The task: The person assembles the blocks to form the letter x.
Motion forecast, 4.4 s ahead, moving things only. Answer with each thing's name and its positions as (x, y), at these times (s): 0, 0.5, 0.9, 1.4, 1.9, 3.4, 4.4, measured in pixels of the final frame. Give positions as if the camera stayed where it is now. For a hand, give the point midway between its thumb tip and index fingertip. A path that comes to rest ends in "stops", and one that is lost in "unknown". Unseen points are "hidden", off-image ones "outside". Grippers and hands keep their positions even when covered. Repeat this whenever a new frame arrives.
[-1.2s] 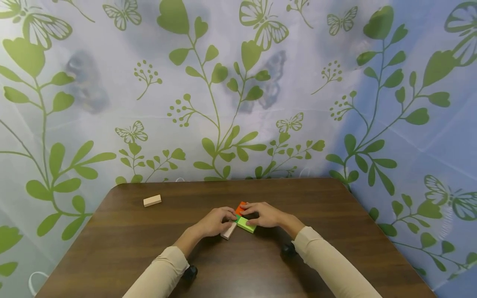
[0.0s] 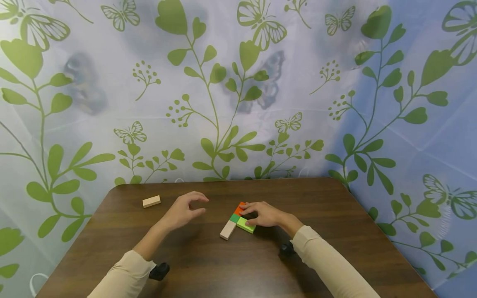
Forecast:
plain wooden block: (151, 201) (151, 201) (151, 201) (151, 201) (151, 201) (157, 202) (179, 203)
left hand: (210, 207) (189, 207) (171, 201) (155, 200) (149, 200) (158, 204) (181, 205)

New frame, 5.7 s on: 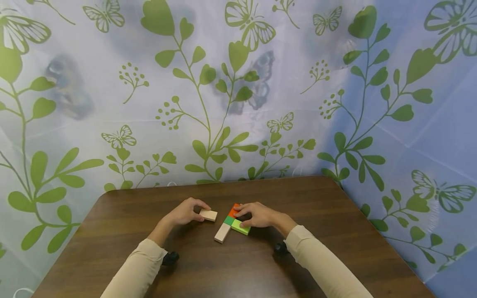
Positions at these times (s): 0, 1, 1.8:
plain wooden block: (208, 215) (217, 217) (217, 217)
left hand: (210, 216) (219, 218) (221, 218)

